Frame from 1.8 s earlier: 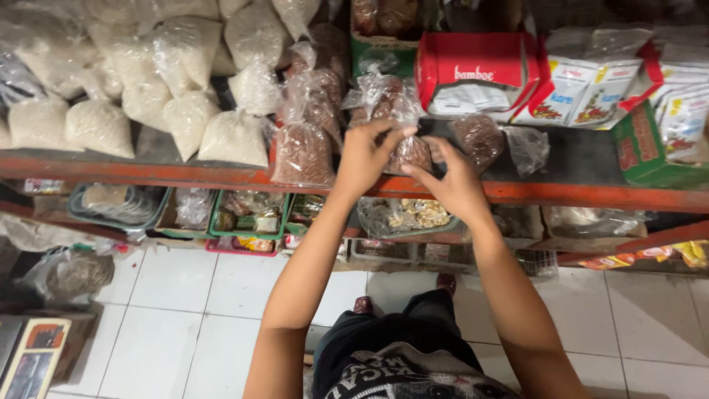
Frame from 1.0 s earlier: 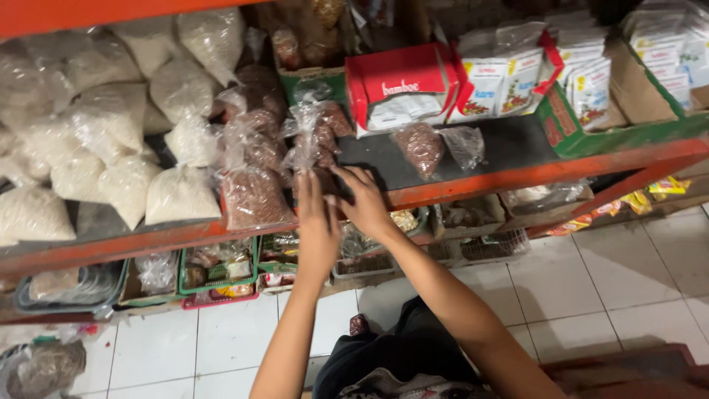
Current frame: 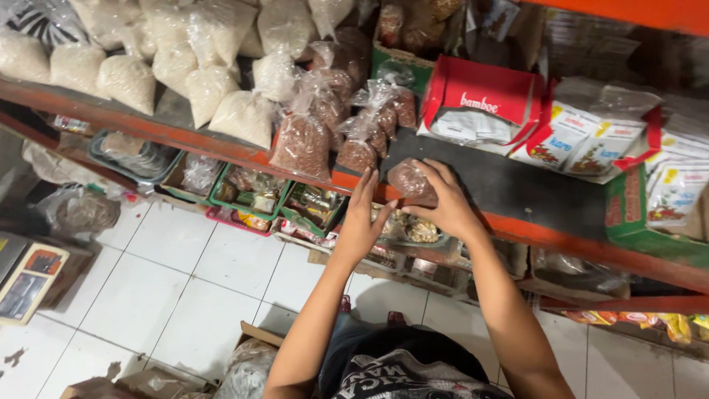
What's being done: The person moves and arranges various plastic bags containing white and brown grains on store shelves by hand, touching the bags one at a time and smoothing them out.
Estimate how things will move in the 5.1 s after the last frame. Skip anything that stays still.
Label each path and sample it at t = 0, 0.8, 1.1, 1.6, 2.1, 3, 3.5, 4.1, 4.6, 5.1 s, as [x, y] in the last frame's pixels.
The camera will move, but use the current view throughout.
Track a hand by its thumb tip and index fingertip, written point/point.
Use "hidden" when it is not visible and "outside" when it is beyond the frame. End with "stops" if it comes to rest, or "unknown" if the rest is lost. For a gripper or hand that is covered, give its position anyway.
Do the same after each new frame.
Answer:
small bag of brown grains: [357, 155] [357, 146] [364, 141] [374, 132] [350, 136] [348, 152] [361, 152] [368, 150] [370, 153] [373, 155]
small knotted bag of brown grains: [410, 181] [401, 171] [403, 172] [409, 160] [380, 155] [394, 158] [390, 158] [392, 163] [385, 144] [403, 165]
left hand: [393, 203]/[374, 171] [363, 159]/[357, 121] [377, 122]/[366, 87] [361, 143]/[376, 122] [352, 168]/[367, 144] [349, 173]/[334, 127] [342, 156]/[352, 129] [345, 170]/[360, 130] [359, 171]/[355, 136] [295, 192]/[279, 157]
right hand: [406, 209]/[415, 162] [392, 182]/[411, 160] [393, 182]/[413, 161] [403, 170]/[426, 152] [372, 118]/[383, 95] [393, 158]/[406, 152] [379, 159]/[406, 150] [383, 161]/[404, 147] [368, 170]/[378, 142] [316, 173]/[314, 153]

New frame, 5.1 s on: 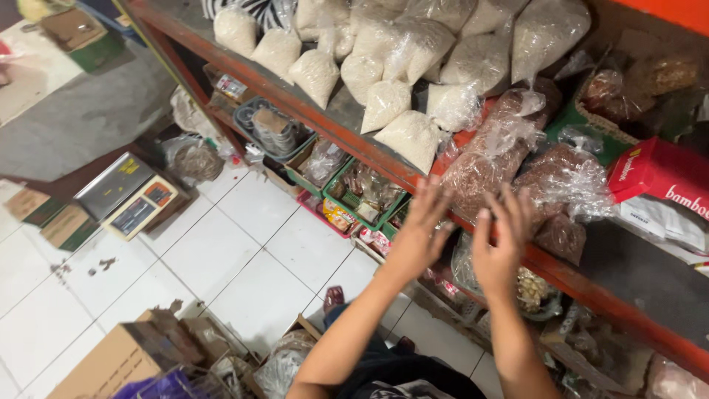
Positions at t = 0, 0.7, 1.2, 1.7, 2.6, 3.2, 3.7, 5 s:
wide bag of white grains: [410, 137] [397, 109] [347, 120] [346, 113] [282, 77] [307, 47] [318, 46] [286, 51]
bag of white grains: [453, 106] [453, 106] [453, 106] [453, 106] [453, 106] [453, 106] [453, 106] [390, 122]
left hand: [452, 227]/[450, 189] [348, 153]/[350, 124] [351, 118]/[370, 125] [334, 126]/[345, 106] [274, 88]/[280, 77] [312, 46]/[317, 39] [332, 53]/[329, 37] [369, 118]/[391, 89]
right hand: [481, 215]/[485, 194] [383, 126]/[402, 101] [358, 107]/[352, 94] [361, 131]/[373, 109] [299, 97]/[317, 87] [318, 80]/[335, 68] [364, 95]/[387, 85] [372, 141]/[402, 106]

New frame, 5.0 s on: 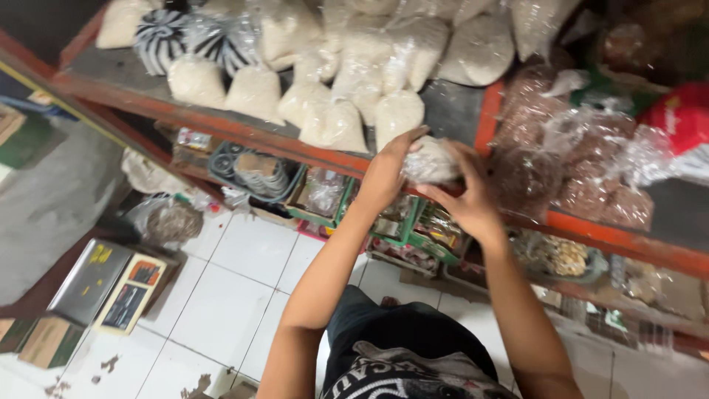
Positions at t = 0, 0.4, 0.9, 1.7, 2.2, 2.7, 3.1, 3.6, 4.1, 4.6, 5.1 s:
bag of white grains: [430, 163] [424, 205] [415, 217] [317, 86] [320, 79] stops
small bag of white grains: [398, 115] [398, 115] [398, 115] [398, 115] [398, 115] [394, 128] [398, 129] [396, 145] [409, 141] [415, 129] [434, 114]
left hand: [407, 164]/[423, 130] [448, 164]/[441, 143] [428, 182]/[425, 152] [280, 38]/[290, 39] [356, 116]/[332, 78] [377, 159]/[361, 120] [398, 160]/[379, 115] [407, 168]/[391, 118] [403, 165]/[400, 120] [408, 153]/[394, 97] [431, 137]/[430, 87]
right hand: [421, 189]/[444, 146] [407, 204]/[418, 180] [401, 216]/[411, 182] [404, 168]/[399, 155] [394, 141]/[421, 111] [380, 147]/[420, 111] [390, 160]/[408, 107] [394, 134]/[399, 125] [397, 162]/[432, 123] [403, 152]/[438, 122] [432, 136]/[452, 104]

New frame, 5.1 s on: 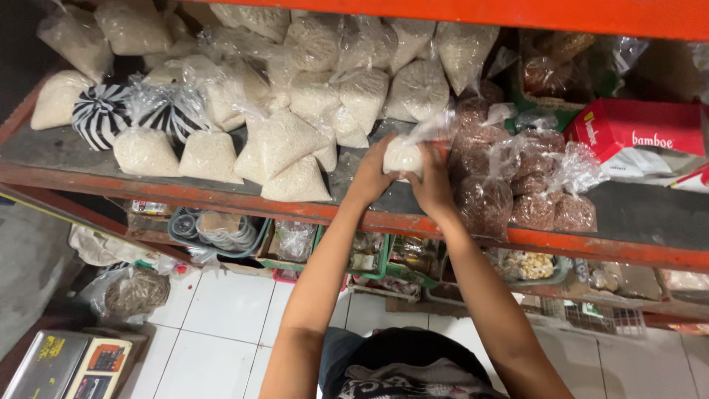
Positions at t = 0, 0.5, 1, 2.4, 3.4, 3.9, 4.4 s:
small bag of white grains: [403, 156] [410, 144] [416, 135] [422, 129] [414, 146] stops
left hand: [403, 175]/[394, 130] [396, 162]/[394, 127] [405, 169]/[408, 134] [422, 142]/[408, 111] [382, 188]/[371, 154] [285, 203]/[258, 182] [277, 184]/[263, 169]
right hand: [403, 173]/[417, 142] [414, 162]/[426, 128] [412, 170]/[412, 139] [431, 100]/[427, 103] [418, 152]/[415, 133] [297, 165]/[326, 119] [304, 154]/[325, 139]

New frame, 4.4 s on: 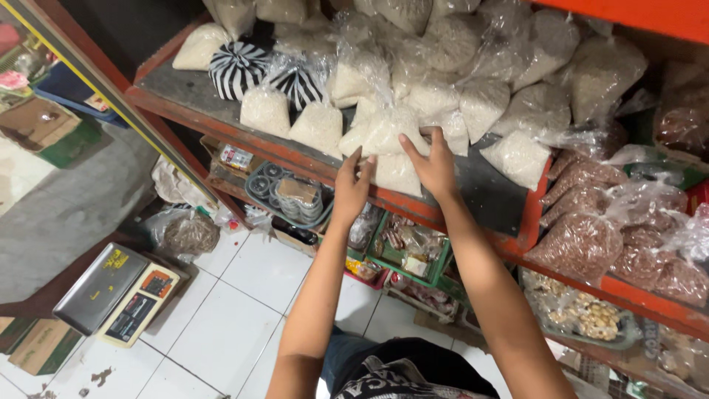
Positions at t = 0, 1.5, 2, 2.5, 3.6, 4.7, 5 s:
wide bag of white grains: [395, 175] [395, 175] [395, 175] [395, 175] [395, 175] [395, 175] [393, 158]
bag of white grains: [390, 131] [393, 190] [403, 212] [435, 216] [513, 163] stops
left hand: [371, 160]/[360, 144] [385, 205]/[377, 188] [410, 232]/[393, 192] [443, 236]/[429, 198] [496, 191]/[493, 145] [393, 186]/[366, 155] [387, 190]/[368, 163]
right hand: [403, 140]/[422, 132] [422, 204]/[420, 186] [439, 226]/[435, 201] [447, 204]/[440, 192] [510, 172]/[537, 152] [393, 166]/[418, 146] [385, 155]/[409, 143]

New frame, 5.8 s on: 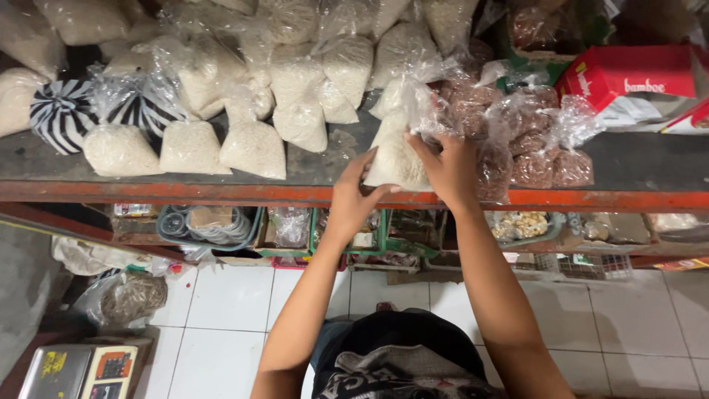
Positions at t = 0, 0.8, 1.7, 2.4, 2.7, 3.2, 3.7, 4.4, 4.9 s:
bag of white grains: [253, 150] [253, 150] [253, 150] [253, 150] [253, 150] [253, 150] [265, 160] [248, 151] [287, 153]
left hand: [397, 190]/[374, 150] [406, 176]/[374, 153] [401, 166]/[391, 133] [444, 187]/[436, 144] [443, 185]/[435, 145] [397, 203]/[377, 165] [261, 195]/[227, 164] [251, 173]/[222, 134] [306, 177]/[279, 131]
right hand: [407, 139]/[413, 138] [403, 147]/[415, 139] [412, 158]/[428, 129] [459, 173]/[495, 142] [456, 172]/[491, 140] [422, 183]/[455, 149] [261, 154]/[276, 120] [270, 142]/[268, 129] [303, 128]/[301, 123]

